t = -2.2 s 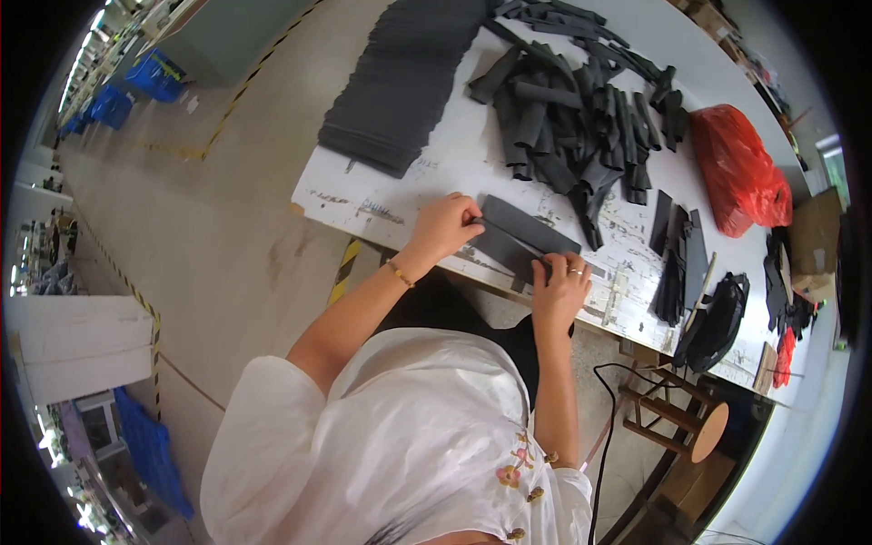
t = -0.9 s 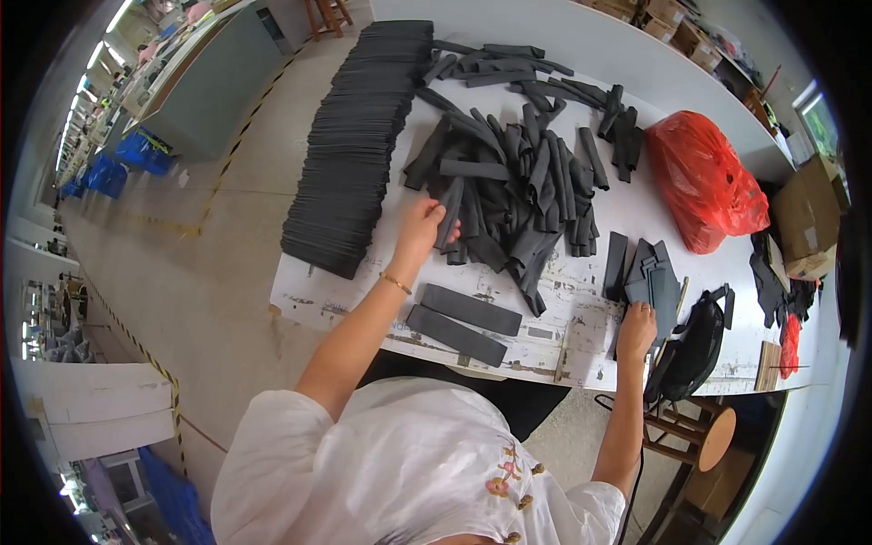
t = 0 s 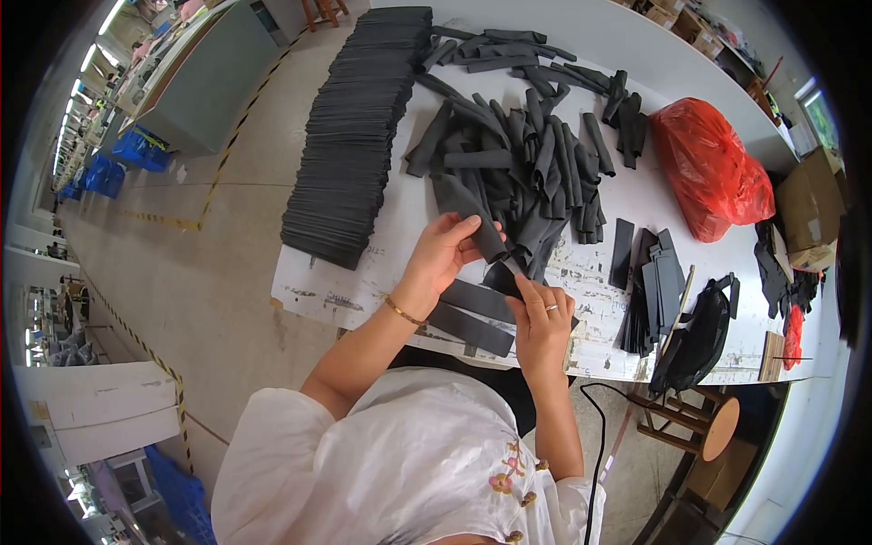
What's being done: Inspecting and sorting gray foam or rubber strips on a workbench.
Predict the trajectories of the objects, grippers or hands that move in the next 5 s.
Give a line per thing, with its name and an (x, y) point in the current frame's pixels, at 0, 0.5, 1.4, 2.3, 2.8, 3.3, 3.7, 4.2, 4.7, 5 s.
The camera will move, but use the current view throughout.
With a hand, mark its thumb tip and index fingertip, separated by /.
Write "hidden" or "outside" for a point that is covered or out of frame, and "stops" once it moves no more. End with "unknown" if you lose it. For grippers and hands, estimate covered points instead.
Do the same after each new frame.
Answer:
gray fabric sleeve: (474, 221) (473, 225) (442, 230) (451, 229) (448, 229) (432, 218) (432, 221) (438, 229) (444, 230) (449, 229)
stiff dark insert strip: (525, 290) (539, 285) (494, 290) hidden hidden hidden hidden hidden hidden hidden
left hand: (476, 217)/(479, 220) (494, 245)/(480, 225) (485, 238)/(508, 240) (478, 233)/(502, 230) (480, 238)/(501, 235) (431, 197)/(462, 185) (447, 210)/(478, 197) (444, 213)/(476, 205) (450, 215)/(481, 208) (453, 209)/(482, 202)
right hand: (513, 301)/(521, 276) (520, 282)/(527, 258) (493, 292)/(499, 281) (500, 290)/(502, 284) (490, 284)/(493, 277) (516, 267)/(519, 269) (476, 253)/(481, 261) (488, 255)/(484, 259) (485, 276)/(482, 282) (491, 273)/(486, 266)

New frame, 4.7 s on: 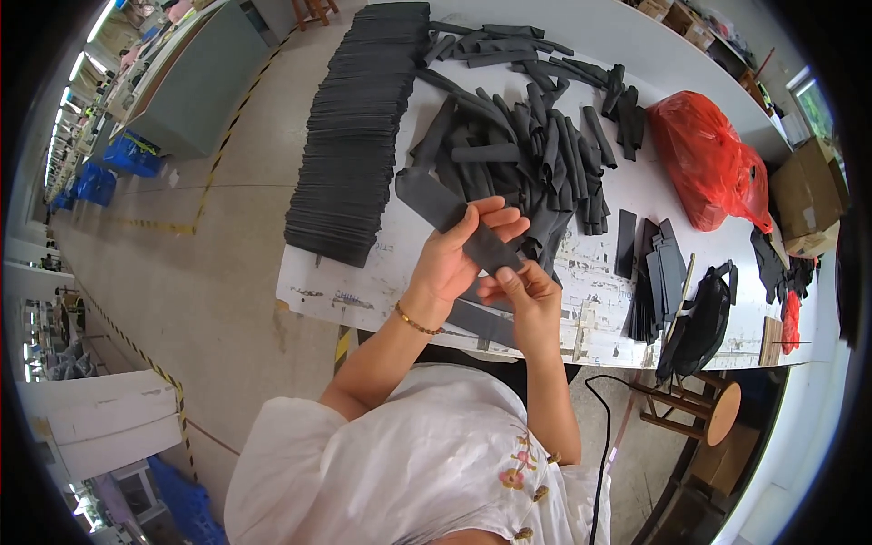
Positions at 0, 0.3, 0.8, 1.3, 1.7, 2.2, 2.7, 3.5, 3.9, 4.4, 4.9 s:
gray fabric sleeve: (459, 223) (462, 223) (482, 265) (473, 278) (489, 300) (483, 291) (471, 275) (460, 256) (487, 268) (488, 291) (483, 291)
left hand: (466, 208)/(496, 201) (467, 202)/(495, 195) (501, 281)/(520, 286) (484, 310)/(497, 319) (496, 330)/(507, 339) (495, 318)/(508, 330) (490, 291)/(508, 301) (467, 237)/(488, 234) (453, 238)/(457, 228) (452, 274)/(453, 260) (440, 186)/(429, 195)
right hand: (501, 268)/(498, 274) (505, 265)/(500, 259) (512, 254)/(519, 224) (533, 246)/(543, 222) (518, 209)/(518, 222) (550, 213)/(528, 219) (520, 244)/(506, 255) (498, 289)/(497, 291) (540, 287)/(540, 283) (535, 299)/(542, 293) (646, 280)/(650, 281)

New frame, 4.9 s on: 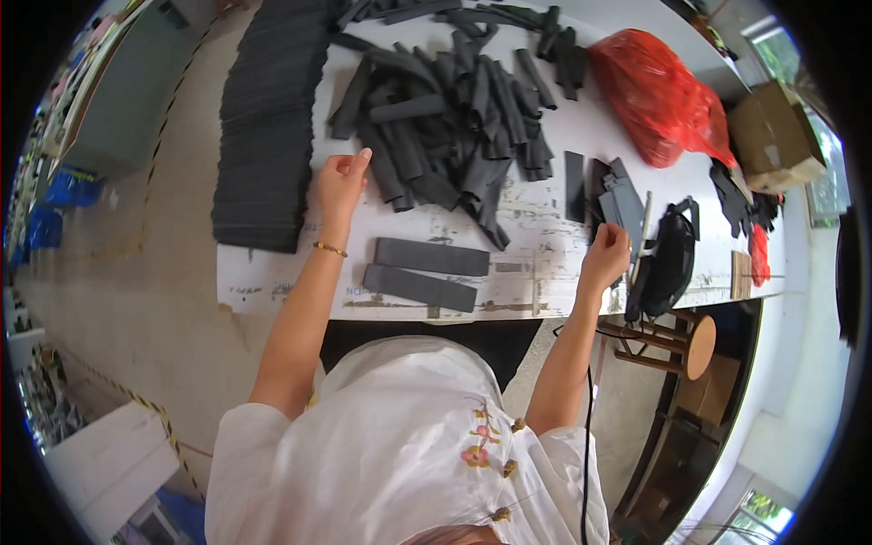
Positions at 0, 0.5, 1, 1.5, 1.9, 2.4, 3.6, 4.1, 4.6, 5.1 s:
gray fabric sleeve: (381, 163) (356, 166) (361, 173) (360, 189) (377, 202) (378, 205) (360, 213) stops
stiff dark insert strip: hidden (624, 204) (642, 207) (450, 248) (456, 250) (472, 243) (435, 261) hidden hidden hidden
left hand: (368, 152)/(359, 164) (344, 168)/(349, 171) (353, 173)/(377, 175) (377, 183)/(380, 185) (388, 186)/(396, 185) (398, 198)/(402, 190) (417, 217)/(436, 210) (418, 214)/(438, 205) (386, 192)/(411, 178) (394, 199)/(416, 186)
right hand: (604, 226)/(609, 226) (619, 217)/(619, 217) (648, 206)/(660, 193) (445, 265)/(456, 240) (444, 255)/(441, 234) (461, 245)/(454, 225) (429, 267)/(433, 245) (429, 261)/(436, 241) (444, 252)/(448, 249) (433, 248)/(436, 243)

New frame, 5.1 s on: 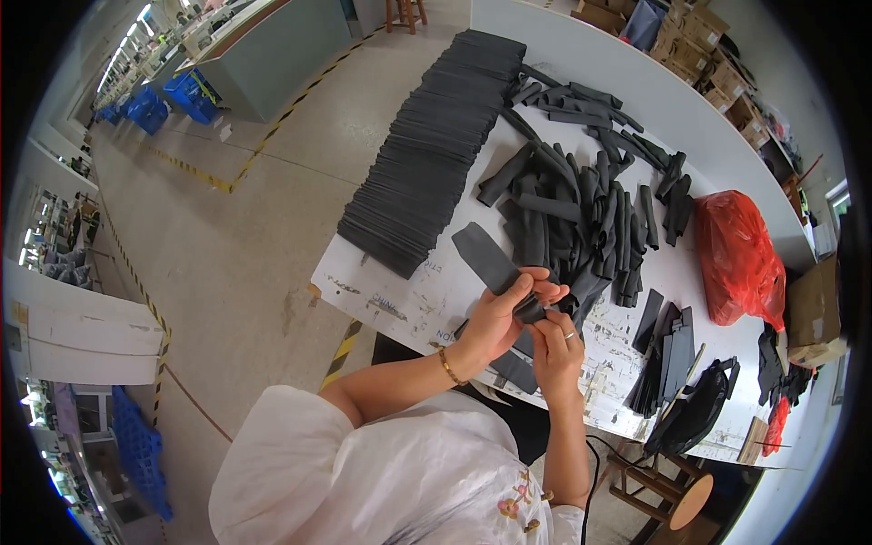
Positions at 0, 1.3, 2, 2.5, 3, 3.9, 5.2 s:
gray fabric sleeve: (497, 270) (520, 331) (528, 338) stops
gray fabric sleeve: (534, 237) (534, 237) (534, 237) (534, 237) (509, 276) (527, 263) (497, 261)
stiff dark insert strip: hidden hidden hidden (679, 348) (697, 353) (572, 345) (536, 334)
left hand: (525, 276)/(544, 273) (488, 297)/(490, 286) (503, 300)/(505, 288) (534, 265)/(517, 268) (498, 275)/(511, 281) (528, 269)/(532, 264) (545, 292)/(554, 292)
right hand: (532, 327)/(538, 323) (559, 347)/(559, 350) (567, 351)/(572, 354) (667, 358)/(670, 358) (698, 363)/(710, 356) (553, 341)/(563, 323) (527, 335)/(542, 323)

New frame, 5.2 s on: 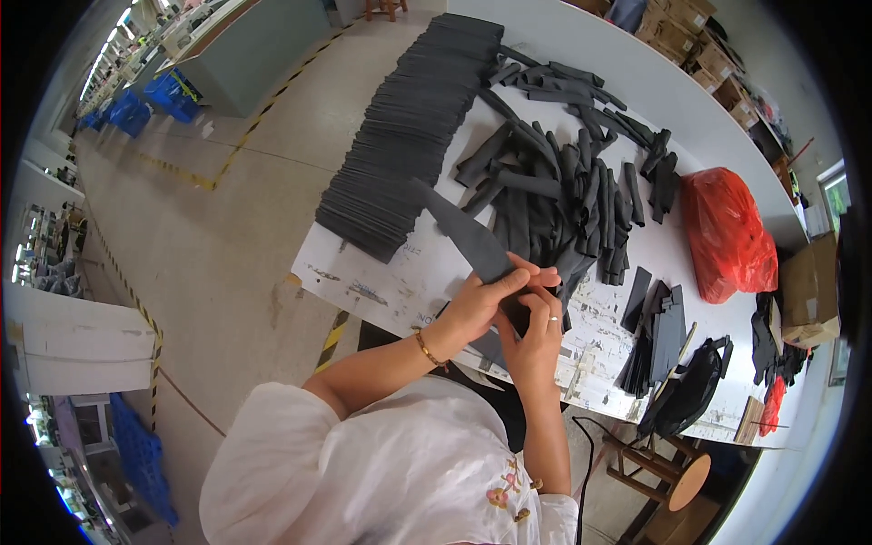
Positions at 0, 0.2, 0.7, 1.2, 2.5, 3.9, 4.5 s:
gray fabric sleeve: (471, 240) (464, 241) (465, 246) (466, 247) (486, 335) (484, 342) (484, 342)
gray fabric sleeve: (482, 199) (482, 199) (482, 199) (482, 199) (482, 199) (490, 229) (477, 241)
stiff dark insert strip: hidden hidden hidden hidden hidden (603, 315) (528, 316)
left hand: (524, 271)/(534, 271) (528, 277)/(544, 275) (504, 255)/(525, 251) (510, 262)/(530, 258) (463, 315)/(458, 310) (477, 235)/(491, 235) (487, 243)/(484, 242)
right hand: (509, 315)/(523, 303) (515, 316)/(522, 309) (522, 315)/(530, 314) (518, 311)/(524, 308) (513, 357)/(520, 356) (586, 325)/(602, 322) (517, 323)/(523, 302)

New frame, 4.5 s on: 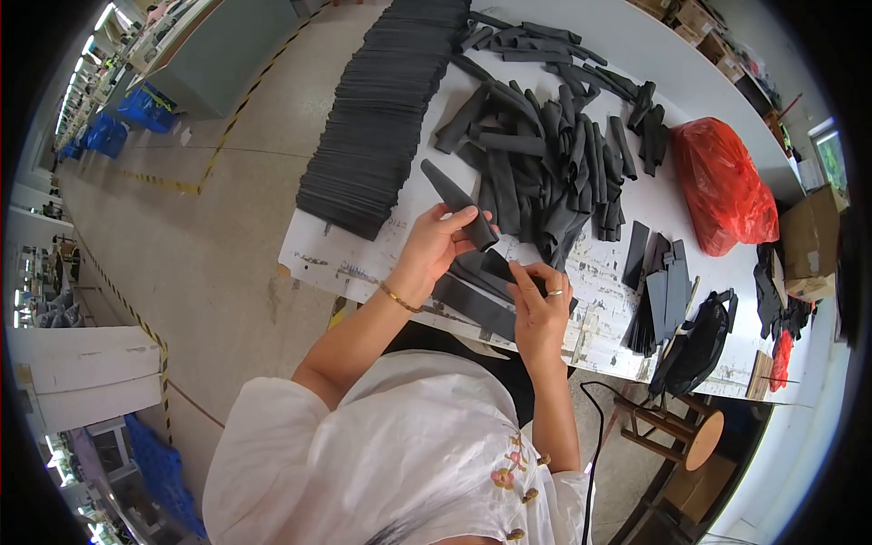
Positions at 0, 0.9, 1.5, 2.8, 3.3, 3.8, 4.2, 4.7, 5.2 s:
gray fabric sleeve: (459, 204) (448, 228) (443, 221) (439, 222) (472, 233) (476, 241) (493, 248) (503, 281) (497, 275)
left hand: (473, 208)/(470, 207) (491, 231)/(508, 228) (499, 237)/(517, 236) (496, 228)/(526, 228) (440, 199)/(459, 194) (436, 210)/(448, 206) (450, 211)/(460, 211) (467, 245)/(464, 247) (468, 263)/(467, 235)
right hand: (513, 288)/(516, 265) (508, 298)/(519, 278) (508, 288)/(515, 276) (504, 277)/(515, 272) (520, 263)/(527, 266) (535, 263)/(538, 264) (529, 274)/(539, 265) (547, 296)/(546, 298) (537, 291)/(544, 291)

